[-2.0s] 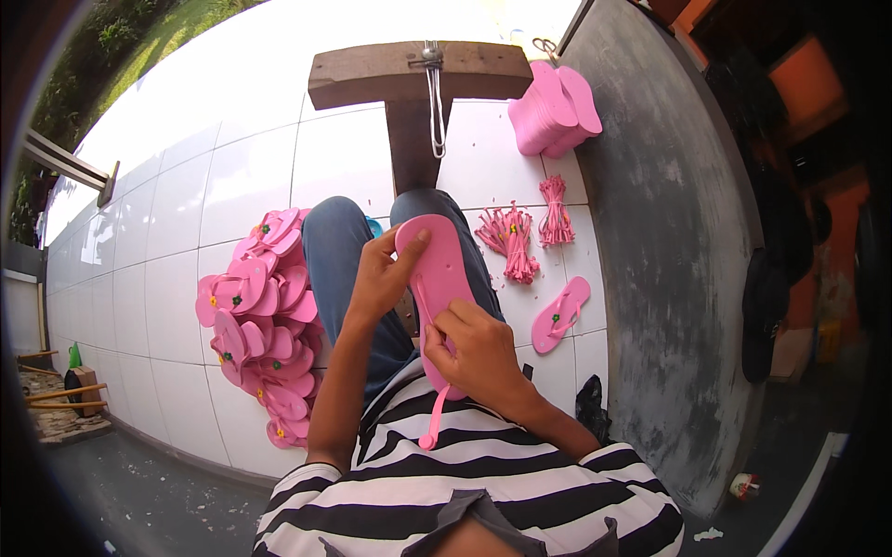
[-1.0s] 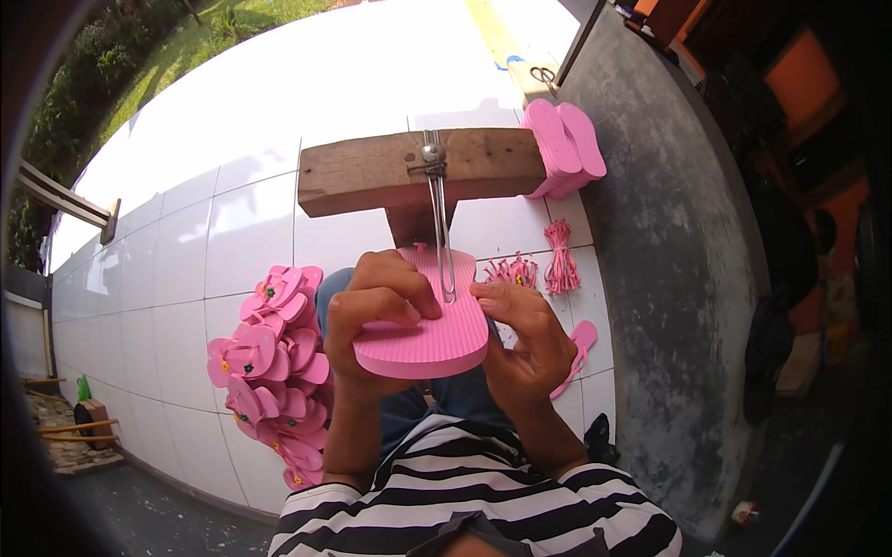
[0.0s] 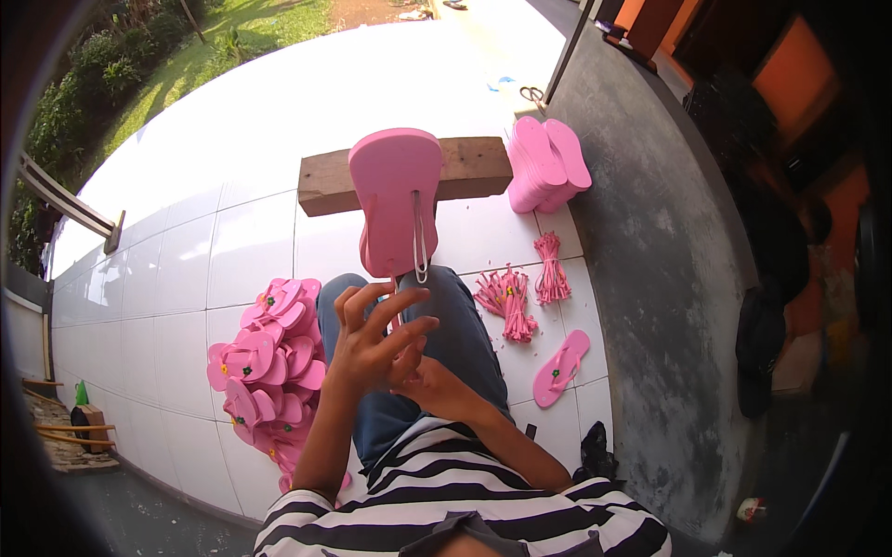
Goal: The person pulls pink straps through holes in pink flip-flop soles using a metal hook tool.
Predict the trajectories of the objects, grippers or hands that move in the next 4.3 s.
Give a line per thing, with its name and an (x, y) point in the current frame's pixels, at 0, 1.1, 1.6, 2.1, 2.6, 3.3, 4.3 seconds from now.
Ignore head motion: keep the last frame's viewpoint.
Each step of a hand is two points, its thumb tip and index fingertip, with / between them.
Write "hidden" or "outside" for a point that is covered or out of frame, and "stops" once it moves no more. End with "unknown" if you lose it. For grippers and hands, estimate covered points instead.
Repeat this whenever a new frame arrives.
pink flip-flop with yellow flower: (397, 203) (401, 213) (401, 206) (413, 226) (453, 436) (388, 352) (362, 368)
pink flip-flop with green flower: (560, 369) (560, 369) (560, 369) (560, 369) (560, 369) (560, 369) (554, 337)
left hand: (420, 334)/(419, 323) (376, 177)/(358, 148) (400, 173)/(394, 158) (414, 218)/(404, 196) (444, 410)/(427, 389) (359, 338)/(353, 322) (364, 425)/(375, 385)
right hand: (392, 385)/(390, 362) (452, 268)/(446, 300) (453, 243)/(452, 274) (453, 229)/(449, 196) (458, 426)/(456, 391) (488, 351)/(477, 337) (532, 399)/(569, 362)

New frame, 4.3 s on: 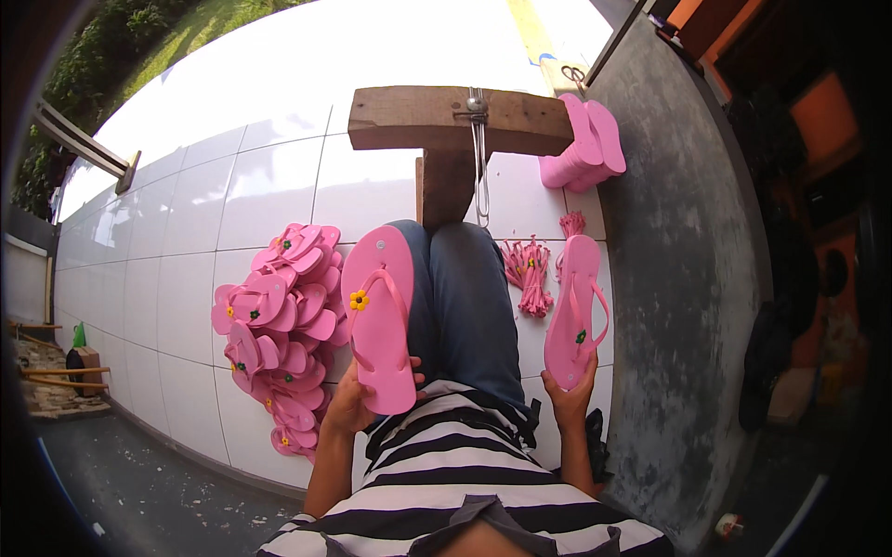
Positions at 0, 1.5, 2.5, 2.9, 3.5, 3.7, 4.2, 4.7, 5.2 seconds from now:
pink flip-flop with yellow flower: (379, 320) (280, 251) hidden hidden hidden hidden hidden hidden hidden
pink flip-flop with green flower: (574, 313) (280, 242) (283, 248) stops
pink flip-flop sole: (581, 132) (581, 132) (581, 132) (572, 129) (575, 128) (615, 193) (548, 242) (520, 195) (477, 125)
left hand: (375, 380)/(389, 340) (292, 255)/(291, 253) (354, 100)/(360, 79) (446, 64)/(418, 81) (437, 71)/(421, 62) (442, 157)/(411, 99) (459, 304)/(452, 285) (473, 249)/(451, 221) (469, 144)/(420, 86)
right hand: (544, 374)/(584, 341) (409, 326)/(417, 290) (543, 231)/(541, 231) (584, 158)/(580, 177) (583, 177)/(582, 173) (536, 269)/(552, 244) (484, 309)/(504, 274) (490, 249)/(508, 222) (491, 162)/(530, 138)

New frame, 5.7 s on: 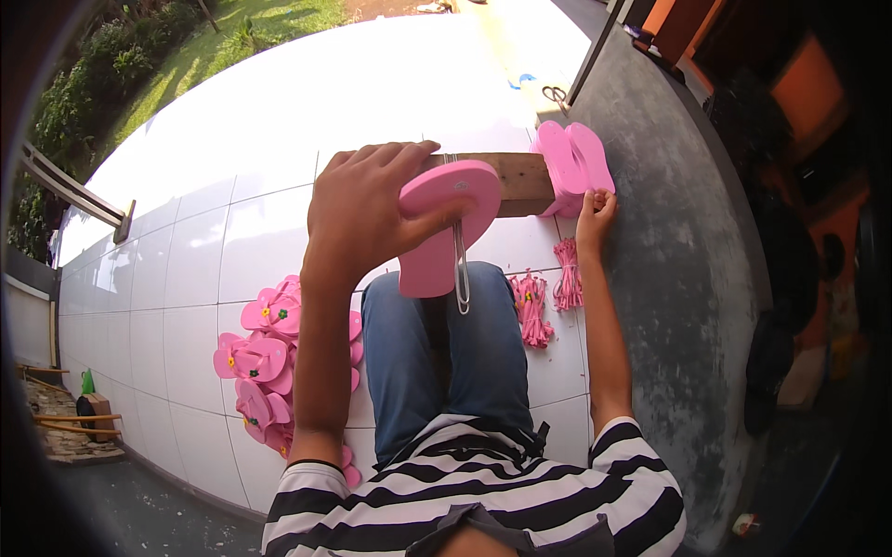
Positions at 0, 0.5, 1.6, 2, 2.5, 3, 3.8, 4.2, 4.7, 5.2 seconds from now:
pink flip-flop sole: (443, 226) (440, 228) (410, 229) stops
pink flip-flop sole: (592, 160) (586, 159) (479, 371) (471, 329) (464, 260) (456, 225) stops
left hand: (455, 209)/(432, 152) (462, 217)/(426, 167) (454, 367)/(463, 348) (438, 322)/(428, 306) (441, 251)/(409, 252) (430, 250)/(388, 230) (345, 298)/(344, 289) (350, 295)/(350, 285) (355, 292)/(354, 284) (352, 288)/(352, 281)
right hand: (591, 191)/(599, 192) (592, 184)/(621, 180) (470, 374)/(510, 333) (472, 328)/(497, 305) (472, 271)/(511, 224) (459, 255)/(508, 221) (396, 326)/(396, 304) (397, 320)/(396, 299) (387, 314)/(393, 294) (397, 320)/(385, 305)

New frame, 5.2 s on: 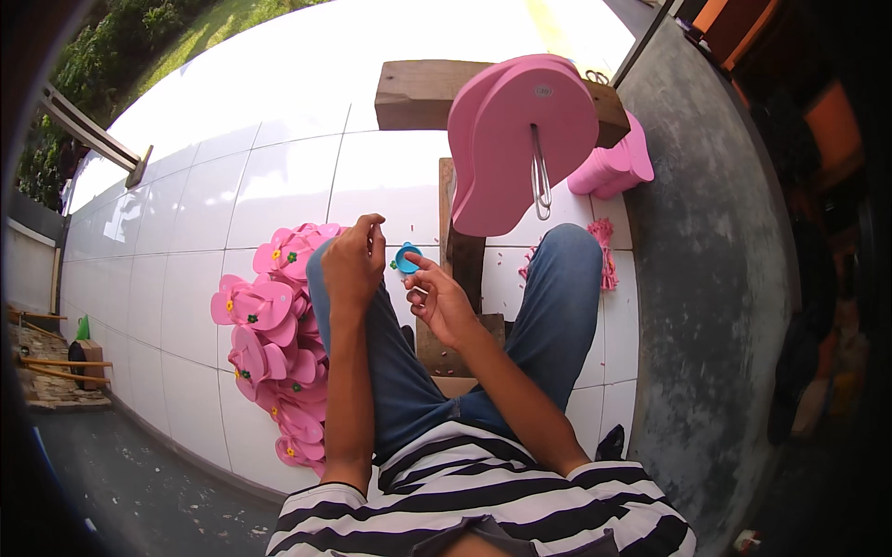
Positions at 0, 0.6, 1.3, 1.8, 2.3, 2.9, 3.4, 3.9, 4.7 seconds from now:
bundle of pink straps with flowers: (530, 265) (530, 265) (530, 265) (530, 265) (530, 265) (530, 265) (551, 277) (526, 274) (528, 269)
left hand: (378, 229)/(379, 223) (396, 223)/(397, 218) (428, 222)/(429, 219) (447, 217)/(442, 211) (445, 212)/(444, 207) (414, 209)/(416, 206) (397, 215)/(399, 212) (502, 328)/(502, 317) (509, 298)/(500, 273)
right hand: (423, 271)/(410, 256) (559, 237)/(548, 176) (532, 251)/(550, 191) (511, 248)/(539, 185) (635, 245)/(586, 183) (475, 268)/(485, 244) (552, 291)/(566, 293) (523, 291)/(528, 286) (515, 288)/(519, 290)

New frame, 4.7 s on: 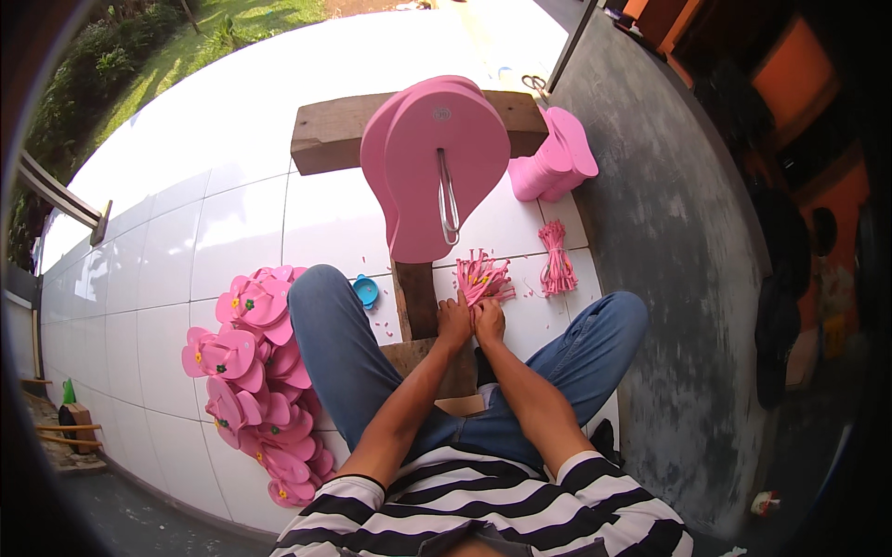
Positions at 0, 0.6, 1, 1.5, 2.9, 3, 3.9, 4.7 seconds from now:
bundle of pink straps with flowers: (482, 283) (479, 279) (481, 278) (483, 273) (503, 277) stops
pink strap with green flower: hidden hidden hidden hidden hidden hidden (531, 245) (561, 261)
pink strap with yellow flower: hidden hidden hidden hidden hidden hidden (494, 273) (517, 291)
left hand: (470, 313)/(458, 291) (472, 314)/(459, 291) (477, 310)/(465, 291) (484, 301)/(469, 271) (483, 301)/(466, 288) (480, 306)/(466, 294) (493, 297)/(490, 281) (528, 318)/(513, 274)
right hand: (475, 303)/(479, 304) (475, 309)/(480, 303) (468, 303)/(473, 304) (475, 304)/(484, 302) (565, 268)/(573, 275) (562, 266)/(570, 274) (529, 248)/(530, 256) (579, 271)/(574, 280)

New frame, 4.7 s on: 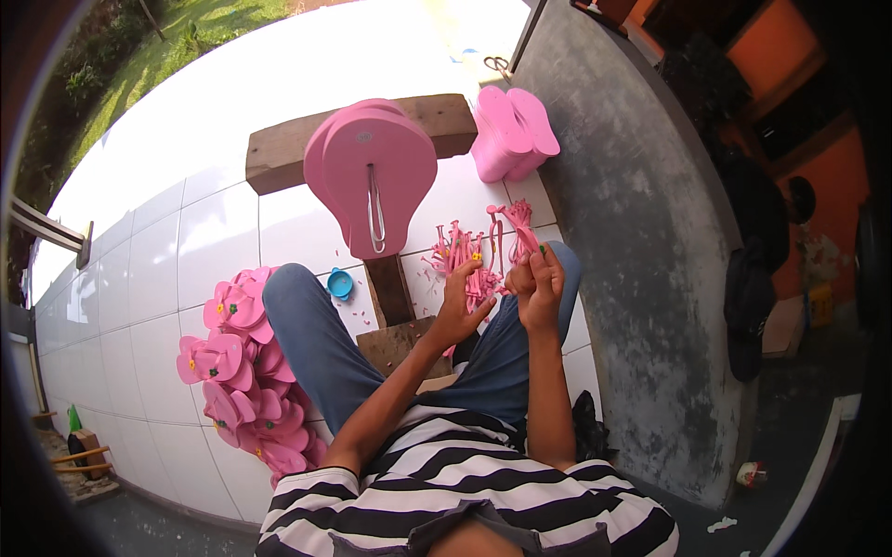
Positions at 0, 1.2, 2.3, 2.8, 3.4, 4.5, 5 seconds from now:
pink flip-flop sole: (375, 180) (375, 180) (372, 182) (376, 188) (374, 187) (388, 241) (425, 341)
pink strap with green flower: (516, 245) (503, 316) (438, 272) (448, 237) (422, 261) (435, 330) (436, 342)
pink strap with yellow flower: (477, 276) (317, 385) (356, 413) stops
left hand: (493, 299)/(476, 258) (329, 395)/(336, 406) (341, 175)/(344, 122) (375, 169)/(357, 132) (367, 166)/(348, 137) (364, 244)/(366, 217) (417, 325)/(401, 303)
right hand: (534, 254)/(530, 262) (505, 336)/(496, 331) (400, 263)/(398, 248) (403, 235)/(404, 215) (392, 181)/(419, 136) (387, 241)/(384, 214) (432, 348)/(446, 326)

